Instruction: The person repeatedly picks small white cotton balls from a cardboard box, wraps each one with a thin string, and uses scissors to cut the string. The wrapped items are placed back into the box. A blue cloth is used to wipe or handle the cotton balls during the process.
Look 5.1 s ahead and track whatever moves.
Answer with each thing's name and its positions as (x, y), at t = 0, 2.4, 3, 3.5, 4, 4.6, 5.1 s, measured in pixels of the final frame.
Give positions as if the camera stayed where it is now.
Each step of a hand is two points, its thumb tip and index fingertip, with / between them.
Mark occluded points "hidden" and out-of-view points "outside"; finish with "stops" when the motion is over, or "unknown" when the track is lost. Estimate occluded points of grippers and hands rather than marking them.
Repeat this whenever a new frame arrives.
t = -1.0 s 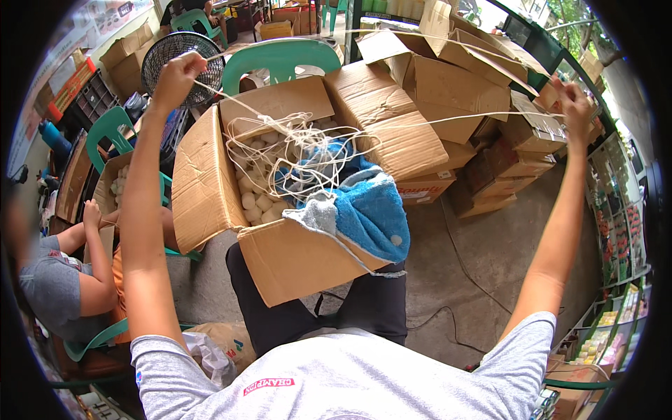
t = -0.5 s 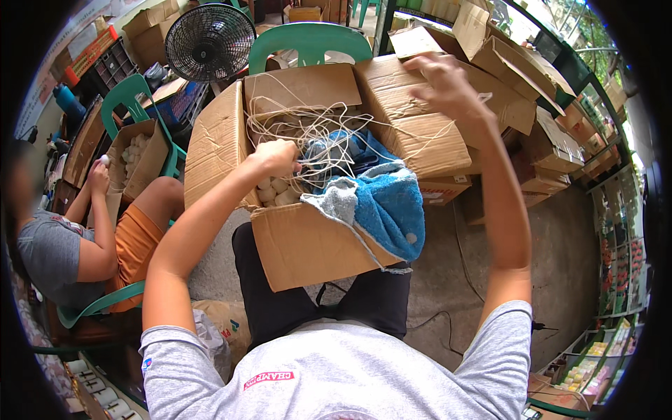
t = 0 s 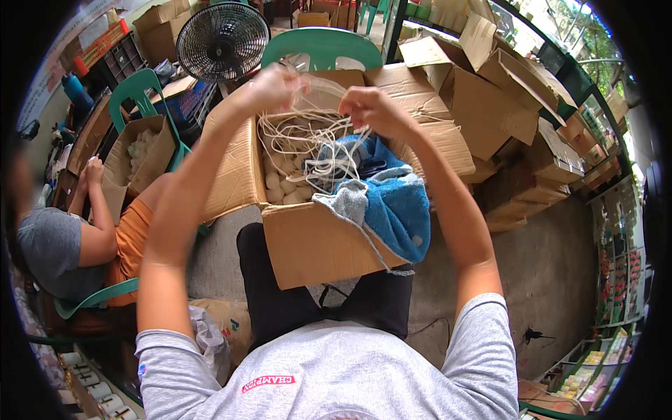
tangled bundle of white string: (310, 136) (336, 118) (337, 95) (311, 103) (301, 123) (323, 113) (322, 118)
left hand: (312, 81)/(309, 91) (44, 119)/(48, 97) (245, 94)/(244, 106) (240, 103)/(254, 104) (244, 119)/(251, 127) (183, 134)/(190, 136) (132, 143)/(151, 143)
right hand: (354, 113)/(346, 112) (352, 76)/(346, 76) (366, 11)/(361, 18) (316, 49)/(308, 36) (302, 127)/(292, 121) (392, 123)/(384, 122) (396, 150)/(390, 130)

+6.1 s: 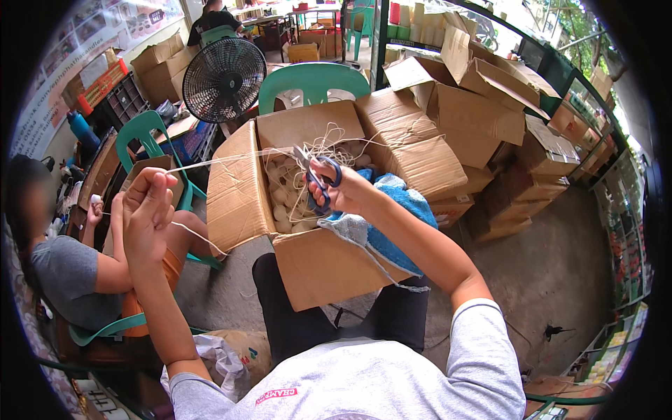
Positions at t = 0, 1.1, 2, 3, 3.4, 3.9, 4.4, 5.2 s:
tangled bundle of white string: (318, 155) (321, 171) stops
cut length of white string: hidden (384, 187) (318, 153) (327, 223) (310, 216) (314, 230) (317, 228) (326, 243)
blue-handled scissors: (317, 175) hidden hidden (362, 184) (362, 184) (362, 184) (362, 184) hidden
left hand: (153, 173)/(166, 174) (203, 178)/(200, 189) (317, 92)/(325, 96) (325, 240)/(327, 242) (317, 247)/(313, 242) (319, 259)/(321, 257) (323, 245)/(315, 242) (323, 241)/(324, 248)
right hand: (315, 157)/(308, 176) (537, 195)/(536, 198) (332, 185)/(317, 188) (343, 252)/(343, 247) (329, 253)/(328, 246) (328, 261)/(331, 265) (329, 245)/(332, 240) (334, 246)/(344, 242)

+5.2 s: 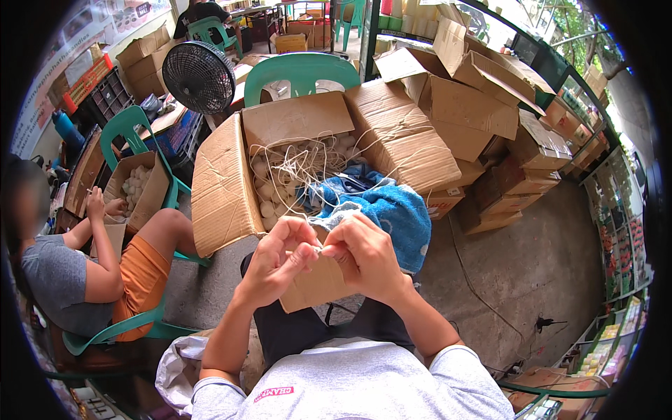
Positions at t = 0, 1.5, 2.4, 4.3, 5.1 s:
cut length of white string: (316, 246) (374, 175) (350, 228) (411, 164) (526, 231)
left hand: (313, 244)/(314, 250) (362, 211)/(368, 213) (289, 183)/(280, 175) (302, 166)/(303, 171) (405, 120)/(396, 113)
right hand: (324, 248)/(335, 245) (400, 121)/(393, 105) (346, 202)/(351, 182) (570, 158)/(569, 154) (630, 235)/(629, 223)

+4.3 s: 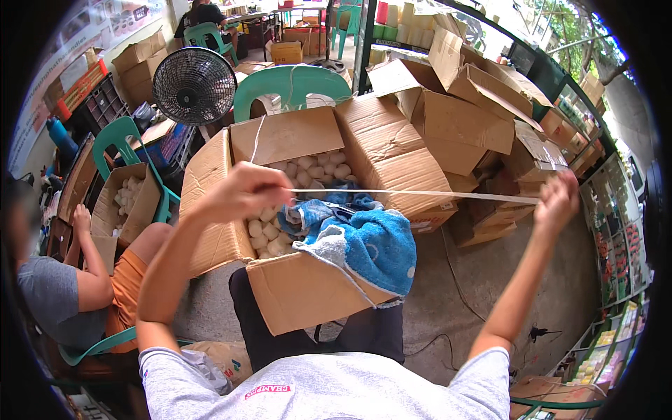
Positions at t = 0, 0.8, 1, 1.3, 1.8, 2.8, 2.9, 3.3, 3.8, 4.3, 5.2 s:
cut length of white string: (404, 193) (523, 258) (443, 297) hidden hidden hidden hidden hidden hidden hidden (326, 198)
blue and grey towel: (359, 239) (359, 239) (359, 239) (354, 238) (352, 236) (353, 218) (352, 218) (357, 225) (356, 227) (358, 225) (355, 230)
small white ball-like candle: hidden hidden hidden hidden (300, 168) (311, 198) (311, 198) (305, 192) (298, 183) (291, 175) hidden
left hand: (290, 193)/(291, 198) (401, 145)/(392, 136) (274, 193)/(273, 183) (281, 193)/(284, 189) (304, 172)/(294, 165) (302, 178)/(315, 183) (303, 179)/(314, 185) (298, 184)/(306, 179) (297, 182)/(309, 186) (313, 188)/(310, 168) (319, 196)/(315, 169)
right hand: (573, 183)/(573, 179) (630, 265)/(630, 253) (437, 176)/(438, 173) (336, 209)/(347, 197) (315, 215)/(330, 203) (346, 174)/(334, 169) (327, 192)/(322, 184) (316, 181)/(311, 181) (318, 186)/(317, 176) (320, 172)/(315, 162) (321, 197)/(327, 164)

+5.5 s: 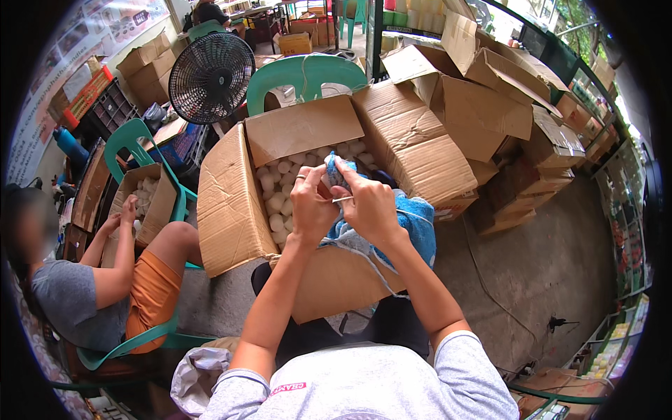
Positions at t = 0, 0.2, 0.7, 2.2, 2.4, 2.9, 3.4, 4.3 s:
small white ball-like candle: hidden hidden (346, 181) (358, 184) (340, 176) (334, 187) (329, 198) (327, 171)
left hand: (334, 188)/(330, 166) (340, 189)/(335, 168) (354, 198)/(345, 168) (360, 198)/(357, 168) (346, 185)/(343, 161) (324, 171)/(329, 187) (321, 172)/(328, 188) (316, 164)/(333, 164)
right hand: (337, 190)/(339, 161) (335, 185)/(342, 166) (360, 160)/(351, 167) (372, 150)/(371, 153) (360, 157)/(368, 158) (335, 183)/(346, 186) (354, 161)/(359, 165) (348, 164)/(358, 157)

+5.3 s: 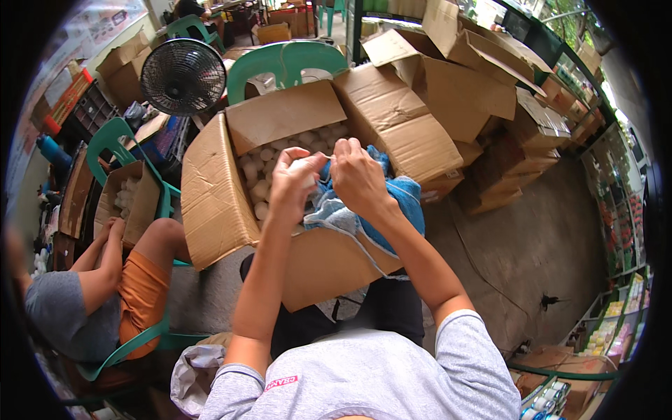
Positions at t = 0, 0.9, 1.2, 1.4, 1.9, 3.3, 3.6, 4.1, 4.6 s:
cut length of white string: (329, 159) (320, 169) (321, 168) (319, 168) (320, 162) (271, 184) (267, 268) (276, 244) (249, 251)
small white ball-like candle: (303, 168) (291, 160) (294, 160) (295, 161) (297, 158) (320, 189) (447, 208) (319, 225) (341, 226)
left hand: (314, 155)/(308, 152) (273, 149)/(288, 148) (278, 150)/(292, 149) (278, 149)/(292, 149) (278, 147)/(292, 149) (204, 166)/(207, 166) (79, 296)/(81, 288) (230, 255)/(230, 236) (184, 270)/(184, 275)
right hand: (334, 162)/(341, 156) (337, 177)/(345, 178) (333, 176)/(342, 178) (330, 174)/(341, 177) (331, 171)/(339, 173) (320, 200)/(321, 177) (447, 217)/(433, 204) (319, 238)/(313, 210) (336, 242)/(336, 216)

